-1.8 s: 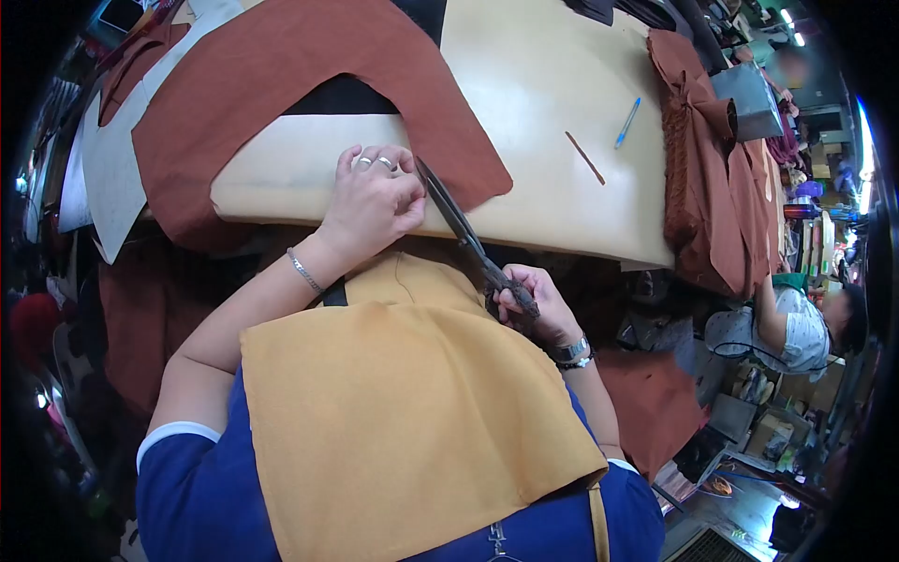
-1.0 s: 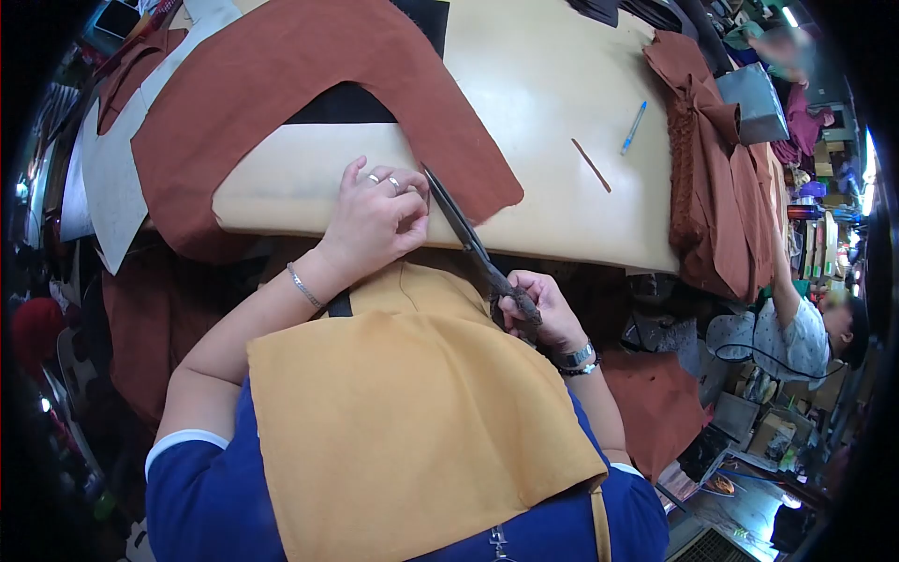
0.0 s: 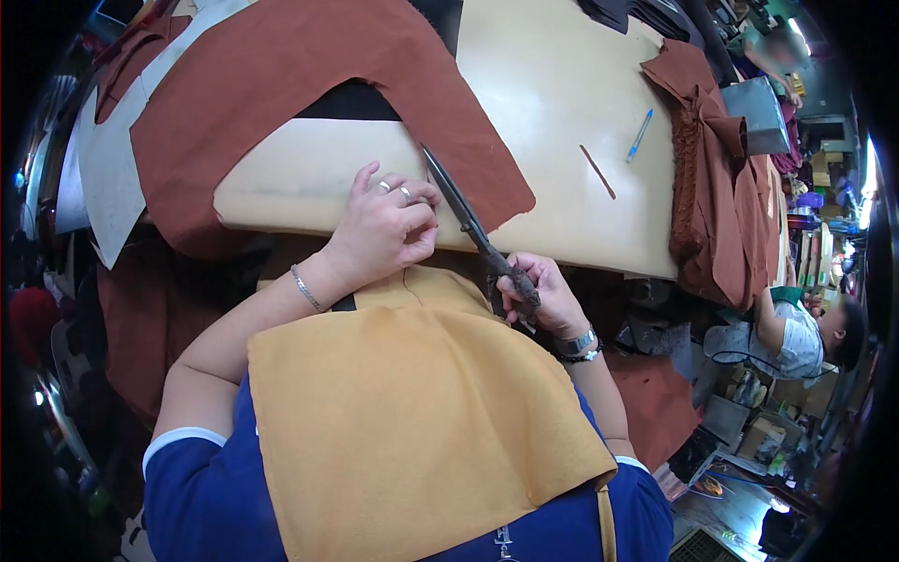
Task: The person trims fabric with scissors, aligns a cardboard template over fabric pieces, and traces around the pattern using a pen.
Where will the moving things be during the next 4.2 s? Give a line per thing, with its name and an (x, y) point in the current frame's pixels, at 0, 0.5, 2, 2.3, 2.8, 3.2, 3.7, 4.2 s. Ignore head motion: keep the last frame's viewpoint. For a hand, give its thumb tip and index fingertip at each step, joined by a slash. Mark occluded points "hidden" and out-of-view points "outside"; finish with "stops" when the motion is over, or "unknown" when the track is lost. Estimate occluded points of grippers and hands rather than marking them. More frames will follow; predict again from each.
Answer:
large dark metal scissors: (485, 246) (481, 234) (478, 167) (476, 160) (471, 137) (469, 120) (469, 108) (469, 106)
left hand: (426, 227)/(419, 228) (425, 237)/(418, 238) (431, 250)/(425, 245) (432, 249)/(425, 245) stops
right hand: (496, 280)/(504, 286) (494, 264)/(500, 271) (507, 193)/(517, 205) (507, 185)/(521, 196) (510, 164)/(527, 171) (511, 142)/(523, 149) (516, 130)/(528, 131) (514, 126)/(527, 126)

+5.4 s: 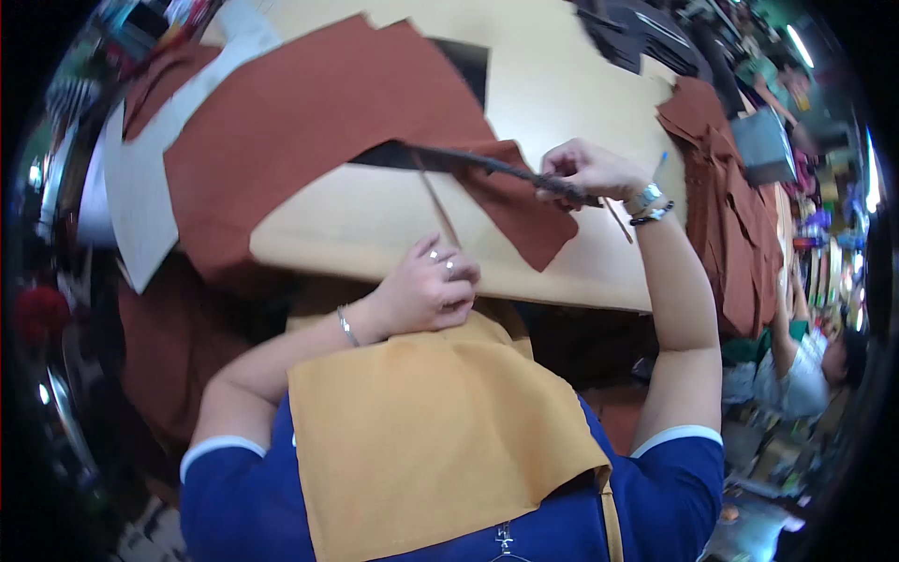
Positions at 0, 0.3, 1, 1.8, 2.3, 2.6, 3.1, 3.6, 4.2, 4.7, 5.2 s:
large dark metal scissors: (506, 169) (511, 183) (622, 244) (516, 232) (500, 204) (501, 200) (495, 191) (656, 218) (679, 262) stops
rust-brown fabric bag panel: (316, 110) (316, 110) (316, 110) (316, 110) (316, 110) (316, 110) (316, 110) (316, 110) (328, 109) (333, 95) outside
thin rust-brown fabric trimming: (440, 211) (446, 208) (424, 213) (400, 209) (389, 206) (387, 206) (362, 265) hidden hidden hidden hidden
left hand: (465, 303)/(459, 300) (468, 306)/(468, 306) (391, 274)/(388, 271) (363, 241)/(356, 230) (354, 243)/(348, 241) (354, 245)/(348, 242) (328, 258)/(324, 259) (247, 282)/(234, 256) (224, 117)/(199, 90) (240, 59)/(239, 52) (237, 10)/outside
right hand: (540, 196)/(554, 193) (530, 210)/(542, 209) (622, 283)/(622, 282) (543, 261)/(552, 265) (531, 230)/(540, 231) (534, 230)/(541, 226) (541, 221)/(552, 215) (657, 254)/(655, 260) (553, 179)/(569, 160) (457, 88)/(458, 81) (632, 68)/(648, 54)

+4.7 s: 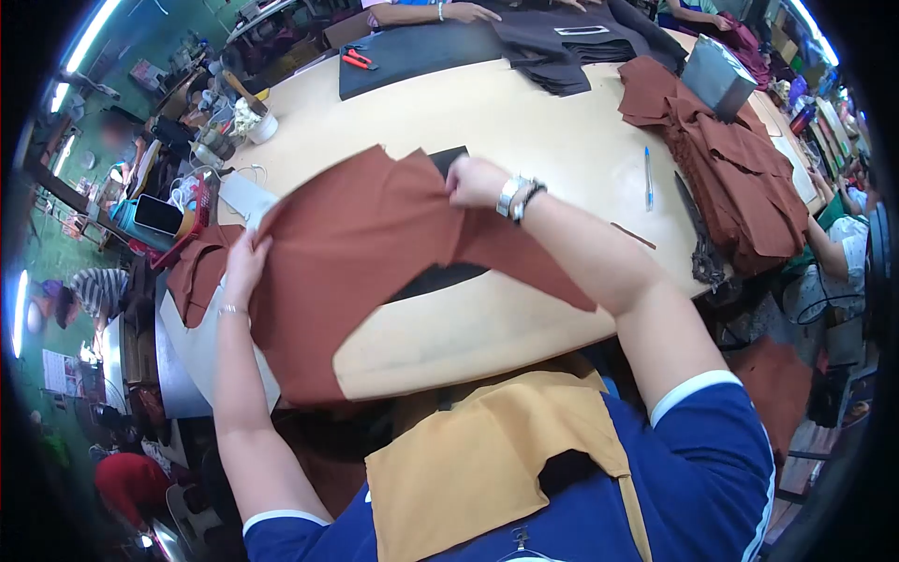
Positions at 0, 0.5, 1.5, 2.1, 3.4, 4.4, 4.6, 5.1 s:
rust-brown fabric bag panel: (358, 239) (430, 80) (440, 252) (453, 301) (470, 309) (444, 310) (444, 306) (462, 288)
left hand: (267, 237)/(262, 231) (254, 213)/(250, 200) (388, 300)/(386, 280) (439, 318)/(428, 291) (511, 249)/(512, 242) (490, 273)/(488, 246) (431, 265)/(412, 231) (367, 296)/(336, 273)
right hand: (455, 198)/(453, 191) (574, 116)/(579, 94) (528, 279)/(530, 269) (551, 229)/(539, 215) (552, 232)/(533, 232) (543, 254)/(529, 239) (529, 259)/(525, 240) (539, 205)/(540, 205)

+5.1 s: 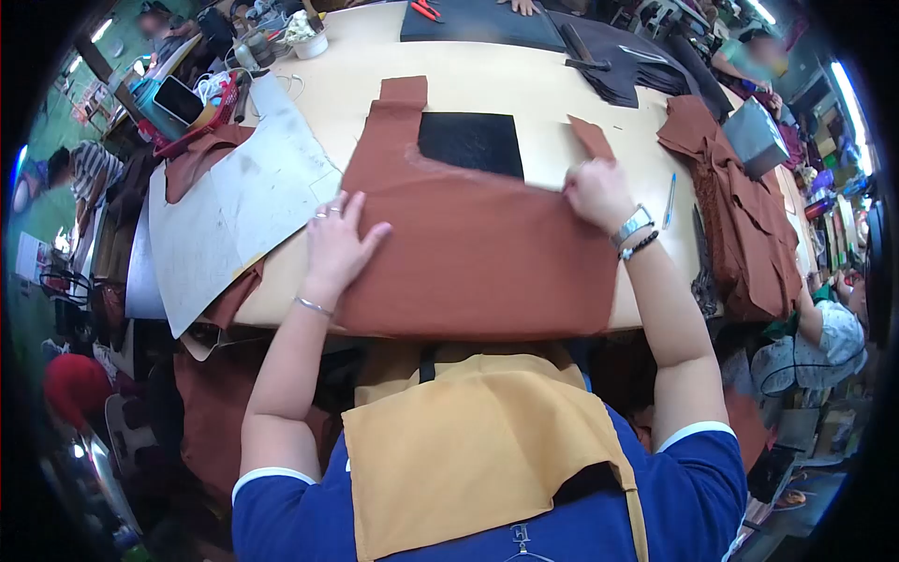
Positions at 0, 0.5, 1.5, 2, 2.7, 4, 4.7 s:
rust-brown fabric bag panel: (471, 250) (488, 226) (488, 226) (462, 262) (227, 420) (242, 423) (242, 423)
left hand: (383, 226)/(357, 195) (411, 138)/(417, 132) (403, 206)/(404, 185) (435, 345)/(447, 335) (119, 453)/(120, 419) (164, 315)/(166, 316) (208, 310)/(210, 291)
right hand: (574, 189)/(573, 190) (426, 159)/(427, 150) (431, 204)/(435, 176) (427, 390)/(423, 384) (479, 516)/(471, 548) (467, 504)/(460, 541) (486, 375)/(563, 250)

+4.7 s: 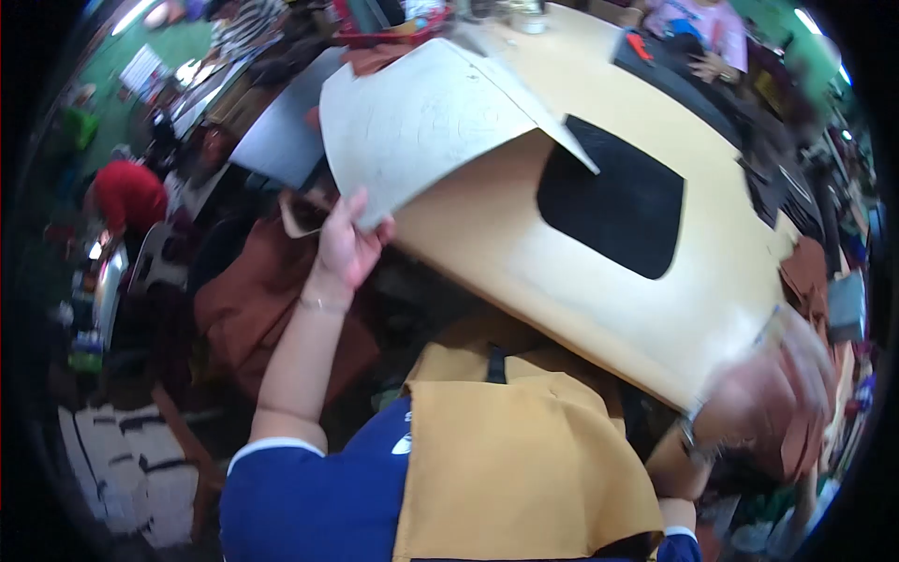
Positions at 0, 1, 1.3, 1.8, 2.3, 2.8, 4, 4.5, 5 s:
rust-brown fabric bag panel: (267, 302) (267, 302) (267, 302) (267, 302) (267, 302) (267, 302) (286, 292) (616, 240) (657, 277)
pale gray cardboard template: (428, 119) (612, 191) (687, 255) (827, 326) (723, 252) (578, 274) (773, 330) (791, 298) (791, 298)
left hand: (356, 190)/(366, 175) (550, 284)/(559, 267) (586, 314)/(579, 319) (571, 310)/(569, 306) (590, 243)/(603, 250) (543, 228)/(591, 236) (189, 200)/(194, 208) (642, 318)/(647, 309) (576, 274)/(584, 275)
right hand: (673, 369)/(770, 294) (672, 305)/(686, 276) (749, 321)/(746, 306) (824, 410)/(821, 397) (735, 374)/(756, 358) (634, 293)/(646, 271) (797, 373)/(806, 366) (645, 335)/(681, 303) (680, 349)/(680, 341)

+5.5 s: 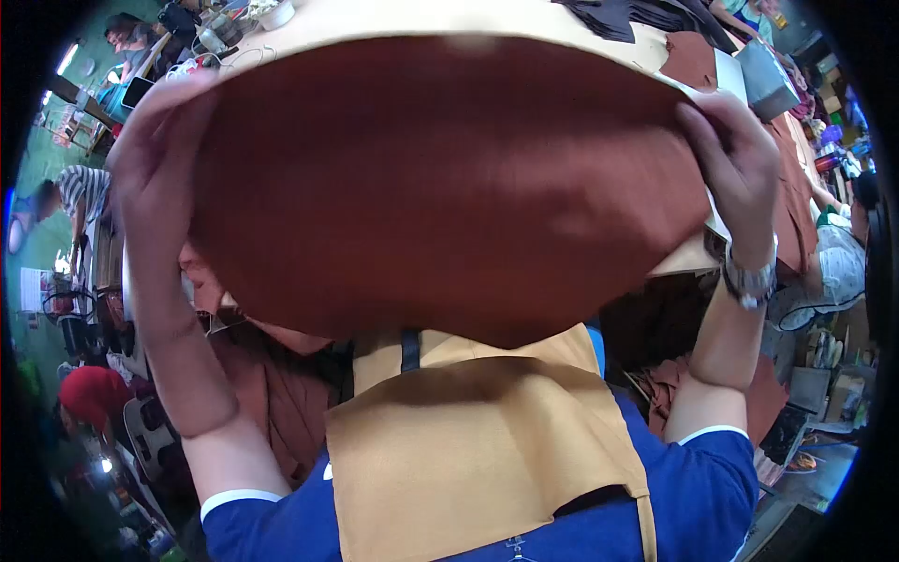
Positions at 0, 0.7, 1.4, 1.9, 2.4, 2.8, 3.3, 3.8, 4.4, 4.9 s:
rust-brown fabric bag panel: (449, 183) (429, 117) (426, 76) (419, 65) outside (442, 55) (451, 153) (460, 173) stops
pale gray cardboard template: (726, 77) (726, 77) (726, 77) (726, 77) (726, 77) (726, 77) (726, 77) (694, 141) (440, 74) (370, 134)
left hand: (208, 96)/(220, 79) (274, 24)/(283, 17) outside outside outside (322, 141)/(330, 121) (328, 267)/(345, 243) (338, 268)/(332, 243) (351, 154)/(372, 131) (303, 182)/(333, 151)
right hand: (682, 115)/(680, 102) (588, 106)/(579, 98) (466, 29)/(466, 18) (453, 51)/(445, 33) unknown

